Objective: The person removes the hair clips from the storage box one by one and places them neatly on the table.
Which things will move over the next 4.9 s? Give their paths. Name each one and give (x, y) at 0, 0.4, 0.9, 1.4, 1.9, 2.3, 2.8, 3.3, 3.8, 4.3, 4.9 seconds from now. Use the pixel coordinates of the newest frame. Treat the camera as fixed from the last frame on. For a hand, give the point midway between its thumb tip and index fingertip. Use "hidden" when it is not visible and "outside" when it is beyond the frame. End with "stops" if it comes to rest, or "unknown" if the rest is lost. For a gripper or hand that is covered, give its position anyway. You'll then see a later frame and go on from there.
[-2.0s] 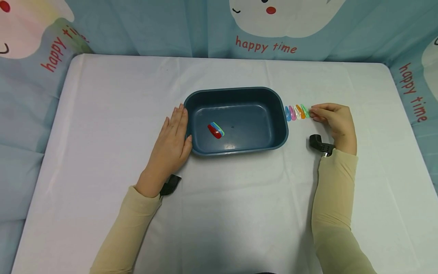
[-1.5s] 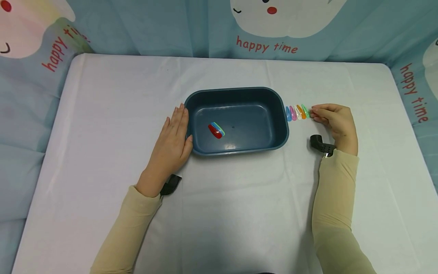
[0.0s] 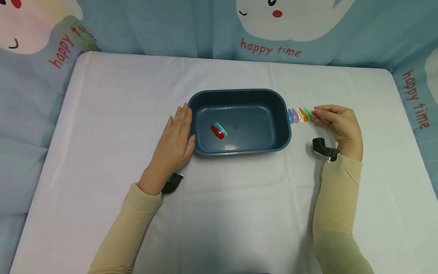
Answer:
light green hair clip: (222, 129) (222, 129) (222, 129) (222, 129) (222, 129) (222, 129) (222, 129) (221, 127) (220, 127) (225, 126) (232, 126)
right hand: (313, 108) (309, 102) (292, 104) (262, 104) (242, 106) (225, 113) (222, 123) (218, 129) (217, 131) (219, 130) (227, 128)

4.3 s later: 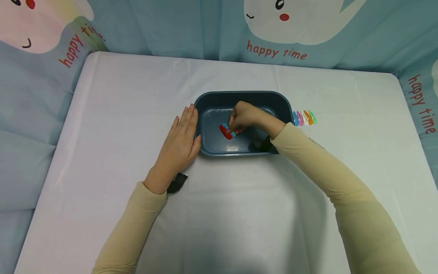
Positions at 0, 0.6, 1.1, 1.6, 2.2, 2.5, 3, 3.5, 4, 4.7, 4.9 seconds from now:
light green hair clip: (231, 127) (237, 127) (239, 126) (241, 126) (244, 127) (245, 124) (248, 121) (262, 116) (280, 118) (304, 114) (307, 112)
right hand: (225, 131) (232, 129) (234, 129) (236, 127) (240, 126) (241, 124) (246, 120) (262, 115) (280, 120) (304, 114) (308, 112)

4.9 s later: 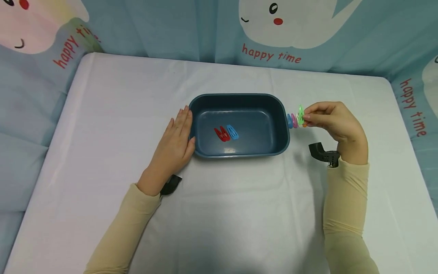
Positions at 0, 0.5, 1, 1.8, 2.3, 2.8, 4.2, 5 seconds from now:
light green hair clip: (300, 115) (312, 113) (315, 115) (313, 118) (313, 118) stops
right hand: (302, 115) (312, 112) (315, 115) (313, 117) (311, 118) (311, 118) (314, 118) (316, 113)

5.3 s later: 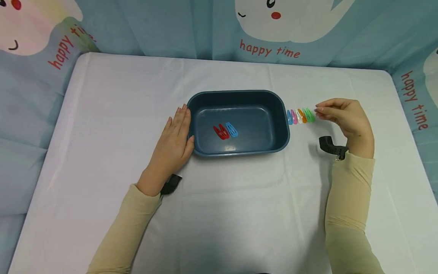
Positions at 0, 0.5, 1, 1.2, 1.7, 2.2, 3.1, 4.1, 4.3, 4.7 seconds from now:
right hand: (316, 107) (315, 104) (307, 108) (297, 110) (277, 112) (254, 112) (230, 116) (229, 127) stops

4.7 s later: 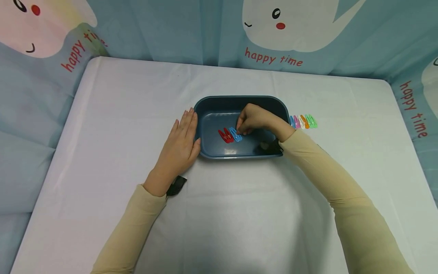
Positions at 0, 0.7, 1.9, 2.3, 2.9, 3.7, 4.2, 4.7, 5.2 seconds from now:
blue hair clip: (237, 134) (236, 134) (241, 130) (252, 128) (260, 126) (276, 123) (284, 120) (295, 116) (303, 116)
right hand: (234, 132) (233, 133) (239, 127) (250, 127) (260, 124) (277, 123) (286, 120) (296, 117) (303, 116)

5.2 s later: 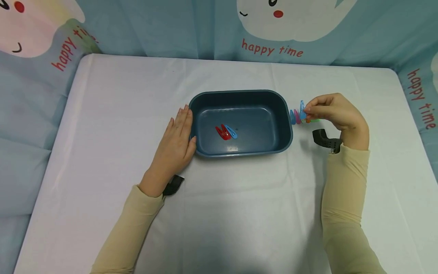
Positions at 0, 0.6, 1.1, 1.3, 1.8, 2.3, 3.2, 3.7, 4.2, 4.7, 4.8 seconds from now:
blue hair clip: (302, 110) (315, 112) (320, 115) (322, 115) (319, 114) stops
right hand: (303, 111) (316, 111) (320, 113) (321, 114) (319, 113) (315, 110) stops

